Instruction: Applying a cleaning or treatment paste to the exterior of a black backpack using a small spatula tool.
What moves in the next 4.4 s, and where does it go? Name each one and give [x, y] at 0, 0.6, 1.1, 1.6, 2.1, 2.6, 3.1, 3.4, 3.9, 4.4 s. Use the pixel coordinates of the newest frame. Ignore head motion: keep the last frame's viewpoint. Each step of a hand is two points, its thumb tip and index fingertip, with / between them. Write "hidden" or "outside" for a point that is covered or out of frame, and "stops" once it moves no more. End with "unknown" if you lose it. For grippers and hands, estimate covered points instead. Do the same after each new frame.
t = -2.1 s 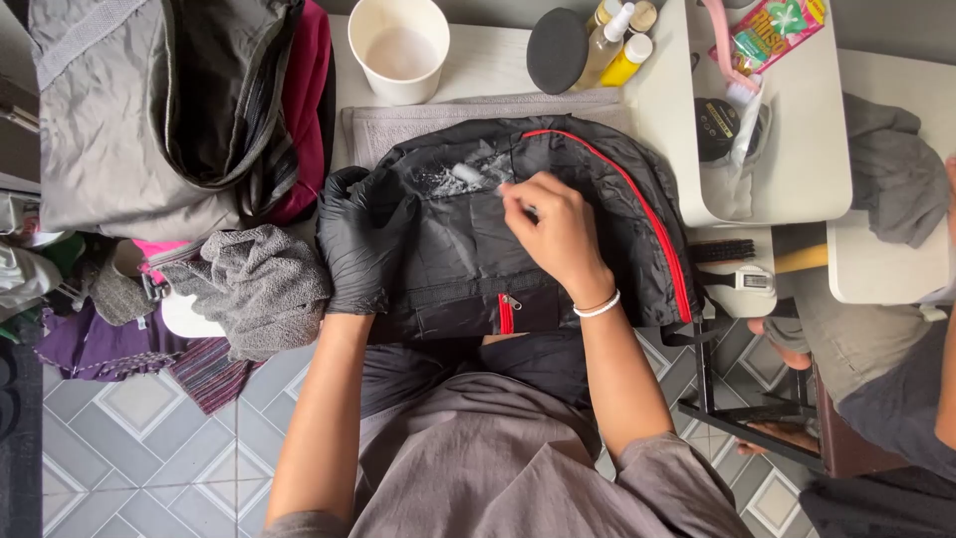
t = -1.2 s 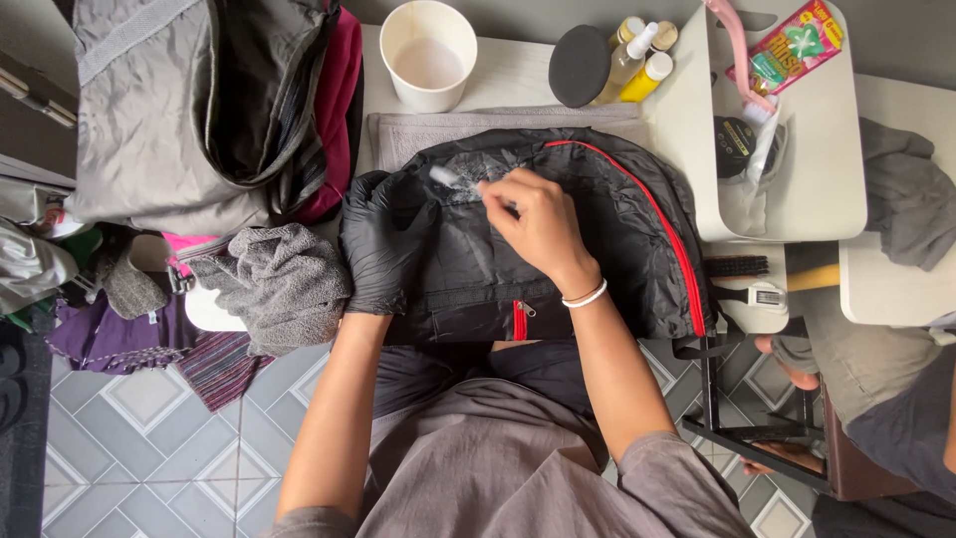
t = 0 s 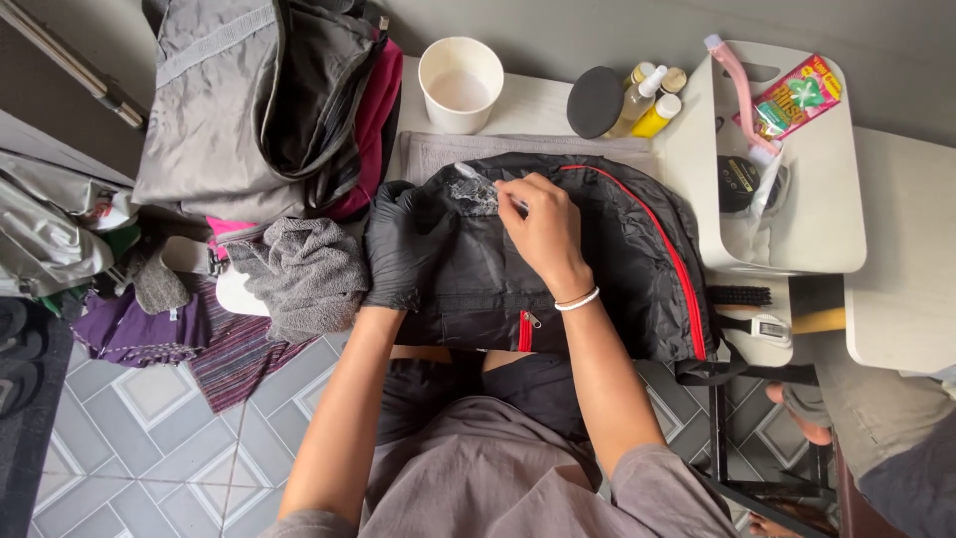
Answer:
small toothbrush: [482, 181] [481, 192] [487, 210] [482, 89] [451, 85] [465, 77] [524, 171] [500, 201] [484, 191] [524, 193]
left hand: [457, 218]/[431, 204] [416, 199]/[414, 187] [411, 200]/[415, 188] [425, 205]/[424, 186] [432, 212]/[426, 188] [442, 205]/[428, 201] [431, 191]/[425, 192] [438, 191]/[429, 188] [446, 214]/[430, 195] [446, 214]/[433, 193]
right hand: [504, 195]/[496, 196] [501, 209]/[496, 205] [507, 228]/[497, 225] [511, 95]/[505, 105] [483, 81]/[489, 97] [497, 71]/[495, 99] [545, 189]/[531, 177] [523, 220]/[509, 207] [505, 213]/[493, 204] [544, 214]/[531, 201]

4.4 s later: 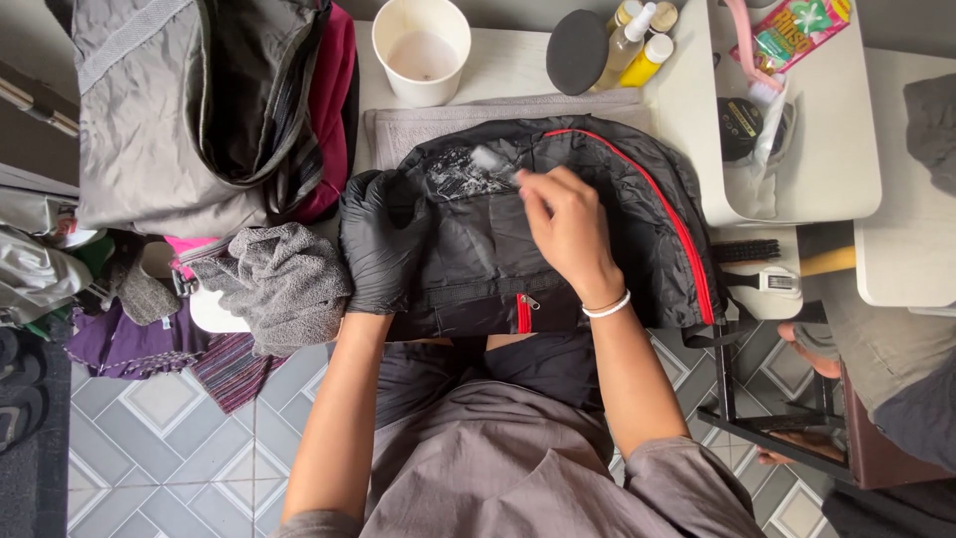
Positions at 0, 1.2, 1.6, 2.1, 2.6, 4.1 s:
small toothbrush: [505, 170] [535, 169] [533, 177] [538, 199] [524, 183] [439, 199]
left hand: [423, 202]/[406, 181] [424, 203]/[407, 185] [423, 201]/[409, 185] [422, 202]/[400, 179] [394, 188]/[380, 183] [379, 201]/[380, 183]
right hand: [529, 191]/[514, 179] [551, 192]/[544, 181] [547, 201]/[543, 190] [555, 225]/[551, 214] [539, 205]/[533, 196] [463, 220]/[452, 212]

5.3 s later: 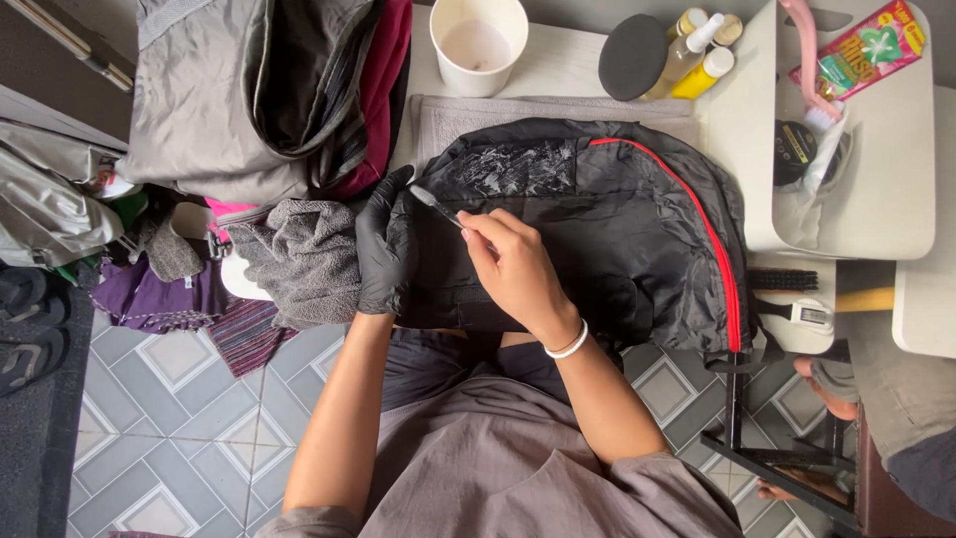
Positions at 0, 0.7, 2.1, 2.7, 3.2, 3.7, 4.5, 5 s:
small toothbrush: [445, 212] [448, 211] [480, 184] [467, 198] [446, 211] [459, 197] [528, 180] [589, 170]
grey terry towel: [299, 260] [299, 260] [299, 260] [299, 260] [299, 260] [299, 260] [299, 260] [323, 244]
left hand: [406, 185]/[411, 158] [403, 187]/[410, 158] [405, 186]/[413, 157] [402, 181]/[410, 151] [401, 186]/[400, 150] [397, 185]/[396, 152] [415, 194]/[406, 158] [367, 261]/[342, 232]
right hand: [468, 232]/[456, 226] [471, 234]/[460, 222] [499, 208]/[490, 200] [488, 222]/[477, 211] [468, 230]/[456, 223] [479, 223]/[469, 211] [549, 209]/[540, 198] [602, 200]/[599, 189]

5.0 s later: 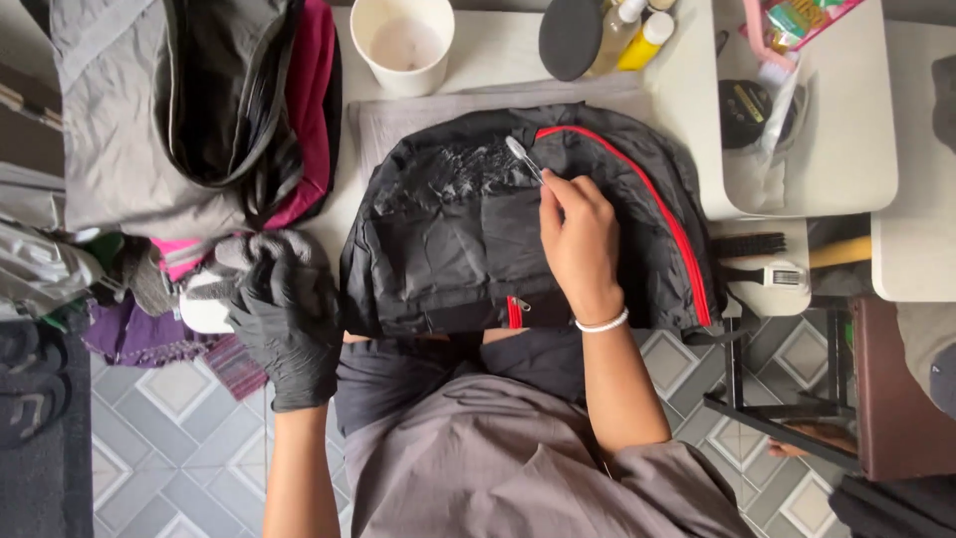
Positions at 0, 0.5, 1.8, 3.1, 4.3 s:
small toothbrush: [530, 163] [552, 142] [540, 152] [541, 150] [414, 30]
grey terry towel: [269, 272] [472, 162] [421, 152] [226, 287] [229, 285]
left hand: [321, 282]/[287, 258] [522, 208]/[509, 165] [486, 180]/[447, 160] [303, 268]/[252, 266] [383, 224]/[362, 178]
right hand: [548, 192]/[544, 181] [567, 176]/[561, 148] [552, 187]/[543, 155] [486, 221]/[546, 158] [445, 33]/[439, 34]

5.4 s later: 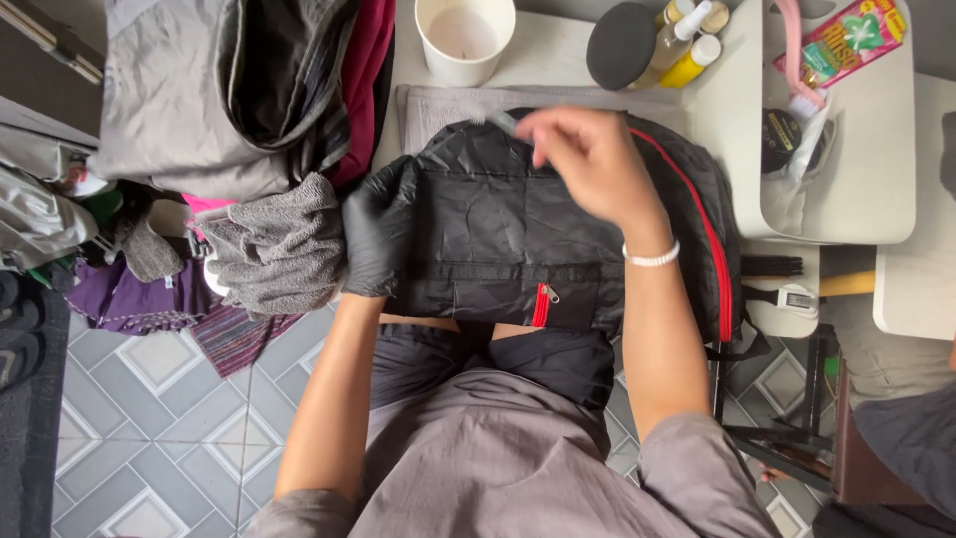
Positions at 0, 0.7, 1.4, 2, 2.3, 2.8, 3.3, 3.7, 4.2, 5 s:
small toothbrush: [508, 126] [466, 223] [450, 221] [474, 247] [484, 219] [490, 227] [502, 206] [498, 219] [495, 194] [482, 188]
right hand: [534, 133]/[512, 134] [499, 221]/[481, 222] [481, 219]/[464, 218] [503, 236]/[488, 236] [512, 232]/[497, 233] [521, 227]/[506, 226] [525, 227]/[511, 222] [527, 222]/[514, 221] [520, 205]/[505, 200] [508, 197]/[493, 193]

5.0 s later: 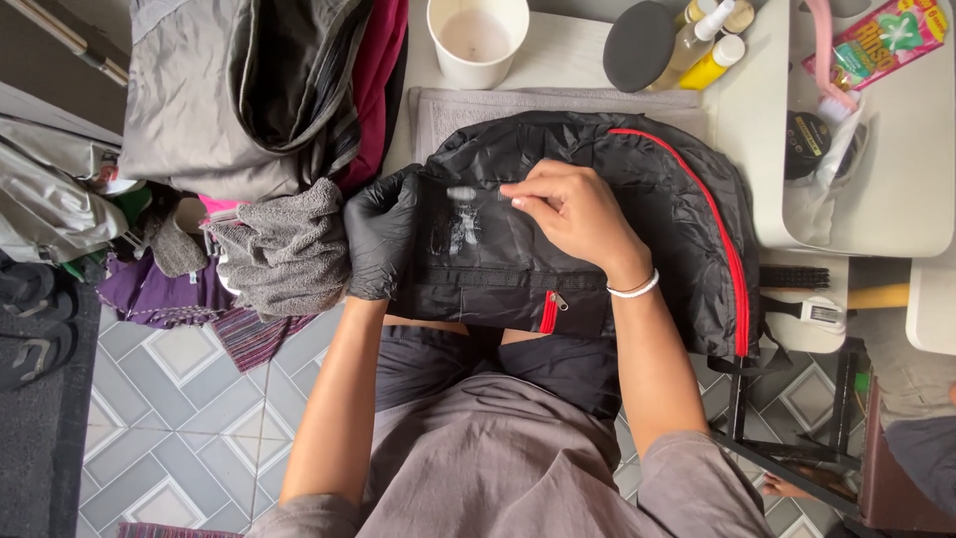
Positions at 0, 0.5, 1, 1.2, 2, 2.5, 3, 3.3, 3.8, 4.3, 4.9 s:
small toothbrush: [490, 193] [467, 205] [460, 192] [458, 201] [450, 240] [450, 231] [468, 248] [488, 253] [499, 264] [504, 234] [513, 215]
left hand: [425, 171]/[424, 169] [430, 178]/[431, 176] [415, 172]/[421, 174] [424, 178]/[431, 183] [410, 172]/[416, 179] [408, 171]/[418, 183] [411, 174]/[416, 183] [405, 172]/[417, 190] [412, 186]/[417, 196] [414, 180]/[419, 184] [412, 171]/[420, 182]
right hand: [516, 203]/[501, 199] [497, 199]/[480, 196] [486, 207]/[468, 204] [483, 219]/[465, 215] [481, 230]/[461, 231] [481, 231]/[460, 229] [501, 244]/[481, 245] [518, 252]/[501, 254] [528, 258]/[509, 257] [531, 248]/[513, 242] [540, 229]/[523, 223]

